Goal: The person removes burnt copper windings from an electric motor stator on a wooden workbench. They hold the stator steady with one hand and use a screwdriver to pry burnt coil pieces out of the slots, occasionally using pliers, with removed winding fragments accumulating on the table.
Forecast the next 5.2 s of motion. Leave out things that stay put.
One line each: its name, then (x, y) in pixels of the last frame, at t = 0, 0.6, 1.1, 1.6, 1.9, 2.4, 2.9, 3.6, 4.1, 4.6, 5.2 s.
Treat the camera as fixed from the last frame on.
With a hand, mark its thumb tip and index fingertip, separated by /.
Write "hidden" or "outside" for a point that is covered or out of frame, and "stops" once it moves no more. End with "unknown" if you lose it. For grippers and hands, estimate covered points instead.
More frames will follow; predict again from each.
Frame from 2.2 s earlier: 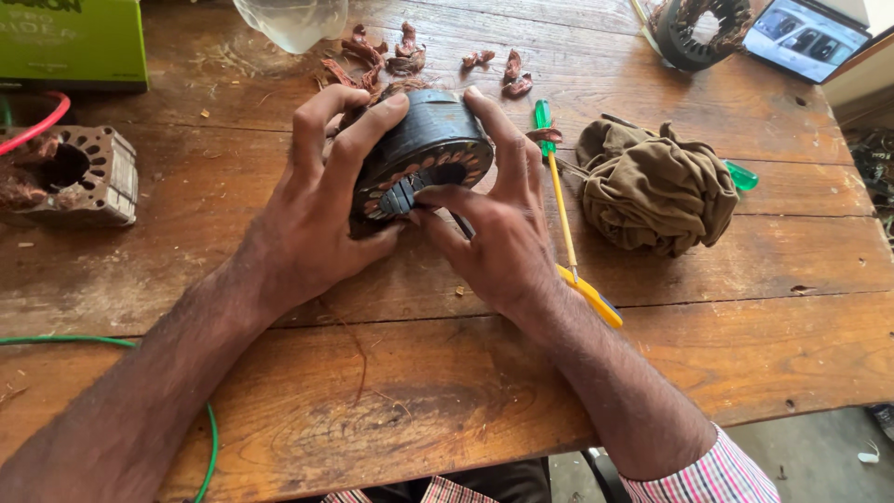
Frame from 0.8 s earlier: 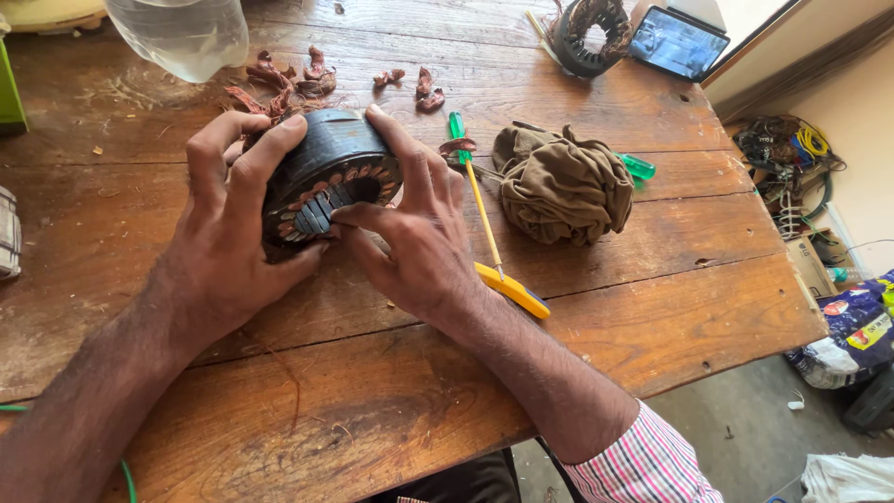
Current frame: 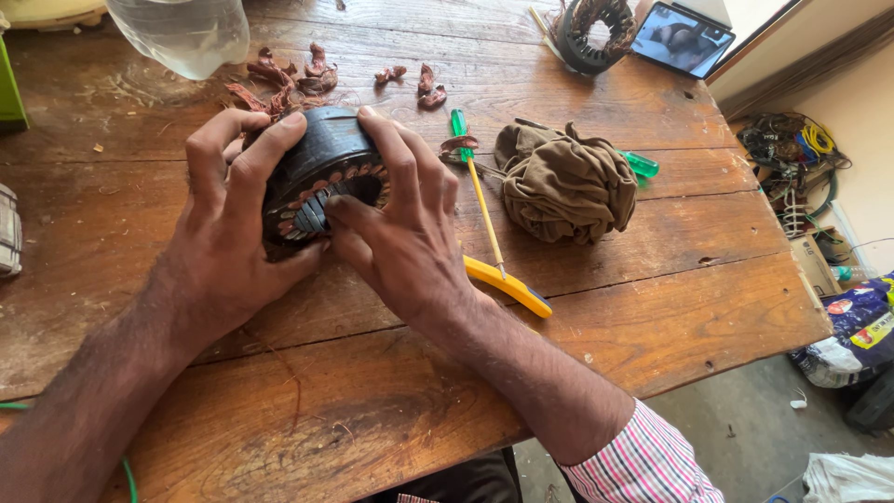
left hand: (330, 250)/(298, 123) (324, 248)/(299, 121) (337, 247)/(305, 119) (330, 245)/(302, 122) (331, 240)/(299, 115) (337, 235)/(291, 127) (331, 232)/(289, 126) (335, 231)/(293, 120) (332, 235)/(292, 126) (329, 249)/(303, 121) (326, 248)/(296, 118)
right hand: (326, 235)/(330, 217) (331, 227)/(332, 201) (340, 209)/(352, 178) (336, 200)/(342, 178) (337, 189)/(348, 180) (323, 211)/(333, 177) (330, 193)/(344, 175) (327, 201)/(335, 176) (330, 207)/(331, 181) (368, 249)/(344, 211) (338, 248)/(338, 215)

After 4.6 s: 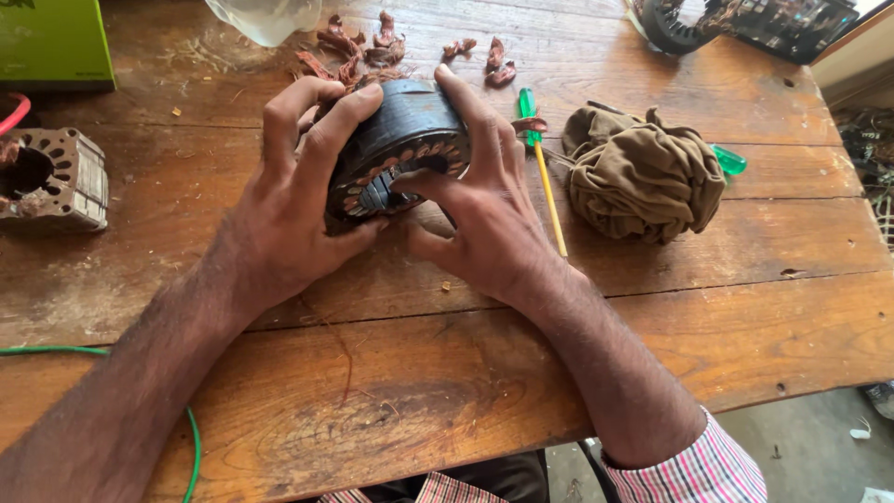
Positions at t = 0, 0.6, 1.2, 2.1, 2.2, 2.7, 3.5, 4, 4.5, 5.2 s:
right hand: (420, 230)/(400, 189) (391, 226)/(394, 193) (389, 226)/(393, 198) (396, 224)/(395, 191) (408, 223)/(400, 189) (406, 217)/(403, 187) (411, 219)/(408, 186) (408, 213)/(409, 194) (402, 213)/(408, 189) (398, 219)/(395, 188)

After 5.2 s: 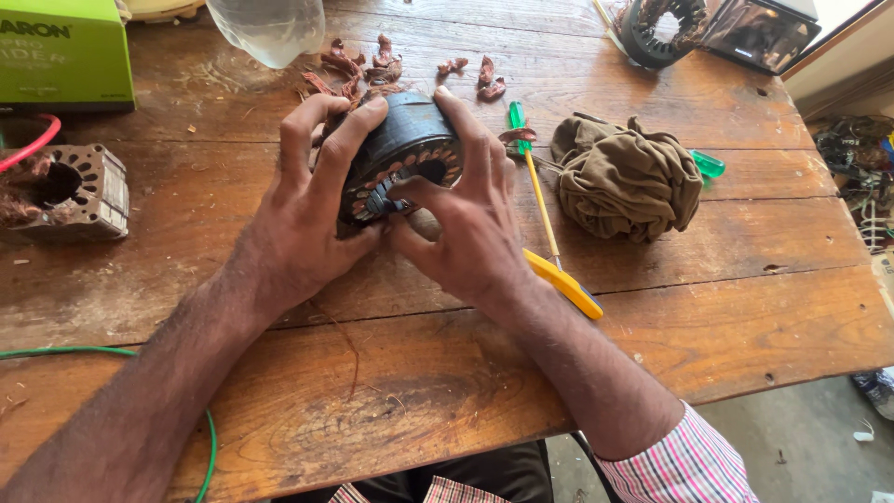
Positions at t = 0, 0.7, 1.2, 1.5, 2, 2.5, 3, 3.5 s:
right hand: (398, 225)/(395, 196) (398, 200)/(397, 180) (398, 212)/(396, 189) (395, 193)/(401, 164) (398, 204)/(402, 180) stops

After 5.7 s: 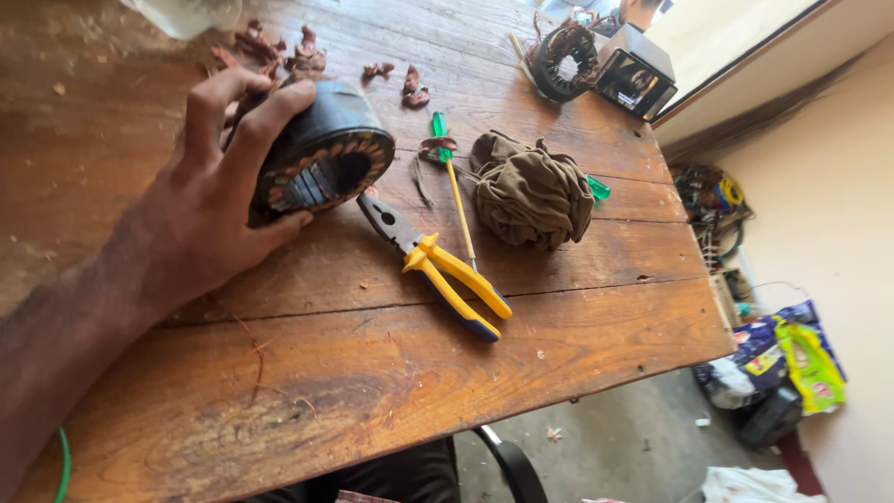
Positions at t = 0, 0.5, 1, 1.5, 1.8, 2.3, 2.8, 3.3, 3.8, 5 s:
dark round motor stator with copper windings: (324, 148) (327, 143) (328, 142) (335, 149) (337, 149) (321, 147) (324, 149) (334, 144) (336, 145) (307, 155)
left hand: (307, 224)/(305, 98) (316, 214)/(318, 92) (315, 218)/(315, 92) (318, 219)/(323, 97) (306, 228)/(319, 103) (298, 228)/(302, 94) (308, 225)/(307, 93) (313, 224)/(316, 95) (313, 221)/(316, 94) (310, 231)/(307, 91)

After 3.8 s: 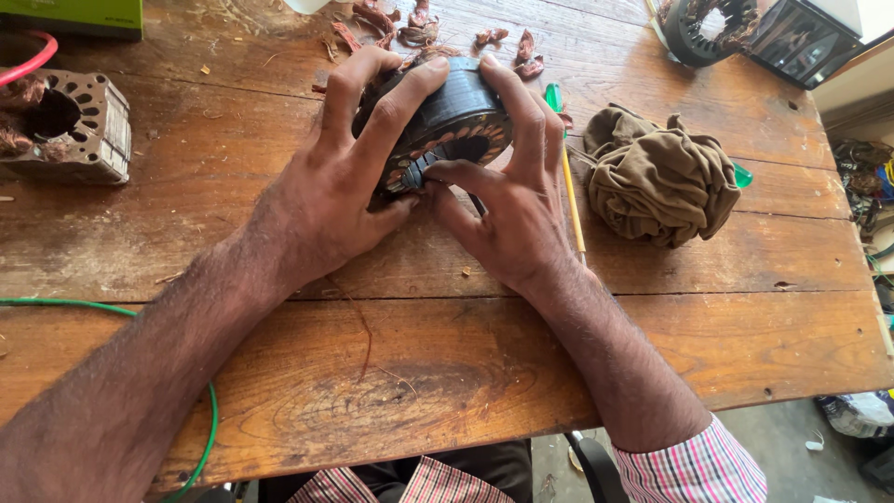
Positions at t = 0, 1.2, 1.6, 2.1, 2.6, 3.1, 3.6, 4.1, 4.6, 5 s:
dark round motor stator with copper windings: (443, 123) (414, 133) (415, 127) (410, 129) (411, 128) (413, 127) (414, 125) (436, 129) stops
green-handled screwdriver with yellow shaft: (564, 161) (564, 161) (564, 161) (564, 161) (564, 161) (564, 161) (564, 161) (564, 161) (562, 159) (683, 199)
left hand: (413, 200)/(433, 70) (411, 210)/(425, 67) (409, 203)/(417, 67) (398, 205)/(415, 66) (402, 211)/(412, 71) (397, 208)/(416, 69) (401, 208)/(420, 70) (405, 206)/(424, 74) (399, 211)/(424, 74) (415, 211)/(417, 77)
right hand: (434, 201)/(435, 172) (408, 192)/(421, 123) (416, 170)/(429, 104) (413, 175)/(423, 153) (412, 175)/(425, 146) (412, 167)/(423, 156) (413, 160)/(425, 152) (461, 164)/(478, 160) (556, 176)/(564, 137) (582, 171)/(607, 175)

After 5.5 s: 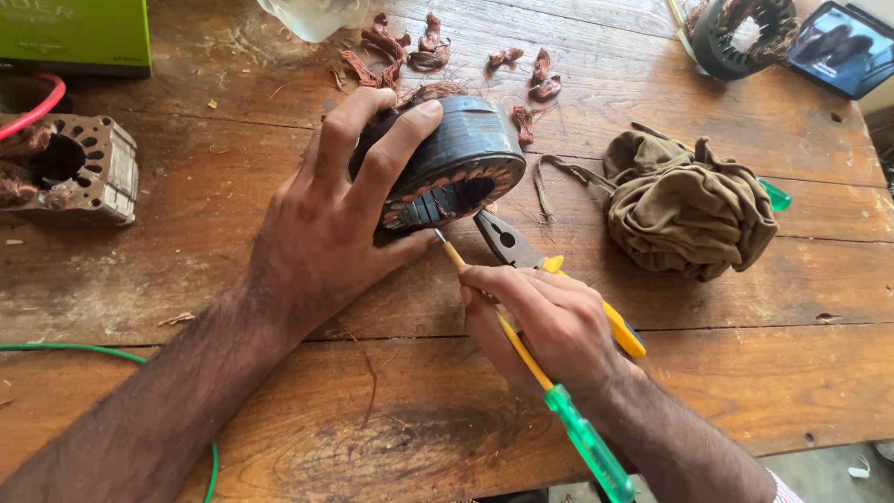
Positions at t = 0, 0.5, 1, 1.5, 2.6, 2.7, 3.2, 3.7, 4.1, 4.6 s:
green-handled screwdriver with yellow shaft: (532, 367) (523, 357) (532, 352) (543, 341) (550, 337) (551, 336) (547, 339) (537, 352) (530, 348) (539, 349)
right hand: (477, 304)/(470, 277) (472, 293)/(463, 266) (474, 294)/(465, 269) (473, 281)/(469, 262) (477, 264)/(462, 246) (476, 263)/(461, 246) (474, 265)/(459, 249) (463, 273)/(450, 245) (464, 271)/(453, 247) (473, 266)/(467, 238)

